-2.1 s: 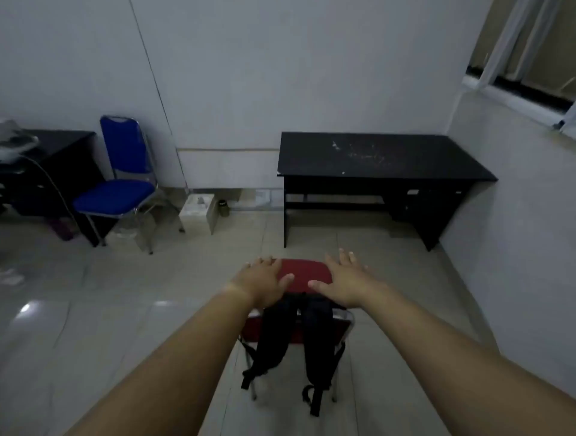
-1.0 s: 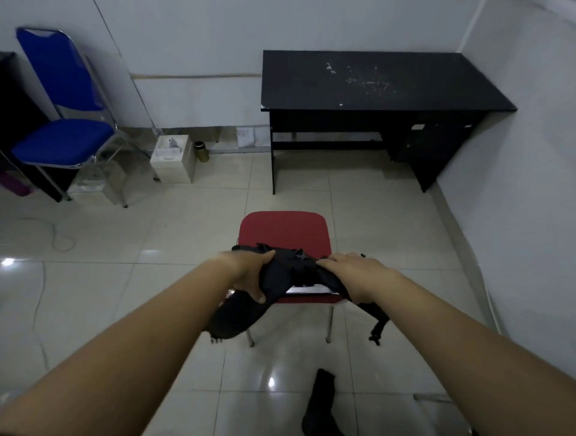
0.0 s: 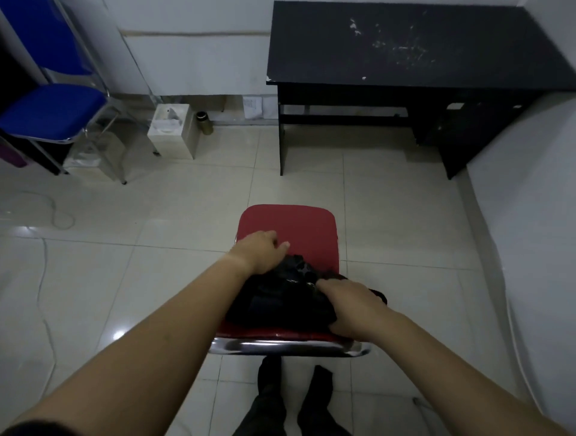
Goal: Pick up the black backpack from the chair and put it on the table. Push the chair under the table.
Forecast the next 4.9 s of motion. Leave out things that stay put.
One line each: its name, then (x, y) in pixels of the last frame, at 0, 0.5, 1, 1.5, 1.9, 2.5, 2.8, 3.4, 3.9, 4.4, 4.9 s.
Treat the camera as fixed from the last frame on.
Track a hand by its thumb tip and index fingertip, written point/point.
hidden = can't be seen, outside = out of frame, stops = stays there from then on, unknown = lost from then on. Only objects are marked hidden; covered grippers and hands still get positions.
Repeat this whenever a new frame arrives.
black backpack: (288, 297) (281, 295) (286, 296) (340, 251) (500, 181) outside outside outside outside (528, 4) (516, 10)
left hand: (289, 242)/(275, 249) (287, 296)/(272, 286) (271, 299)/(258, 288) (316, 206)/(311, 208) (478, 117)/(458, 123) outside/(562, 13) outside outside outside (537, 31)/(522, 17) (529, 40)/(508, 26)
right hand: (330, 324)/(322, 305) (295, 282)/(313, 270) (307, 291)/(319, 276) (377, 209)/(382, 189) (561, 131)/(567, 108) outside outside outside outside (532, 39)/(539, 22) (519, 44)/(531, 19)

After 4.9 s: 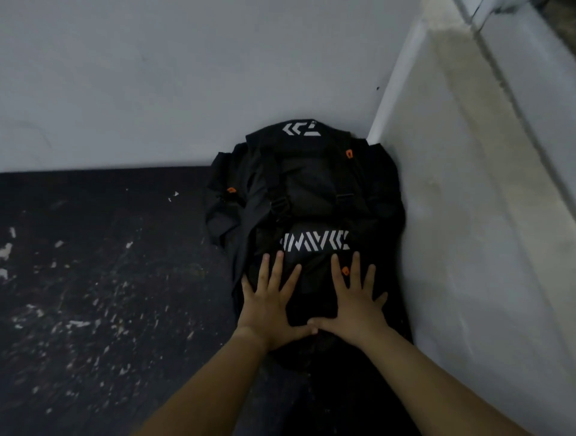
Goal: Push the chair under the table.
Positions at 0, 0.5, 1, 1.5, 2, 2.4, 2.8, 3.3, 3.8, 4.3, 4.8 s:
black backpack: (311, 229) (307, 227) (292, 240) stops
left hand: (319, 328)/(297, 264) (309, 309)/(292, 256) (178, 374)/(171, 296) unknown
right hand: (307, 321)/(338, 256) (307, 318)/(340, 255) (247, 379)/(294, 287) unknown

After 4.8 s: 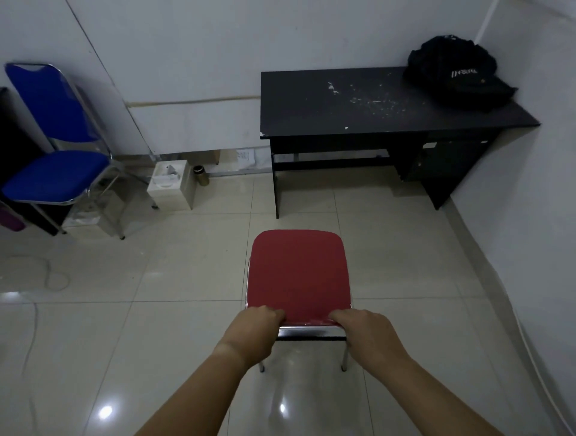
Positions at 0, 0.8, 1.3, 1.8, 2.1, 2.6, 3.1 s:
red chair with chrome frame: (300, 288) (319, 247) (327, 224) (323, 205) (326, 204) (330, 199) (356, 199)
left hand: (259, 329)/(276, 325) (303, 239)/(314, 240) (331, 196)/(339, 197) (319, 163)/(327, 164) (328, 152)/(335, 153) (325, 123)/(332, 124) (345, 120)/(350, 122)
right hand: (360, 334)/(330, 323) (373, 246)/(357, 241) (393, 202)/(382, 195) (373, 166)/(365, 165) (380, 153)/(371, 151) (372, 129)/(366, 125) (390, 124)/(382, 119)

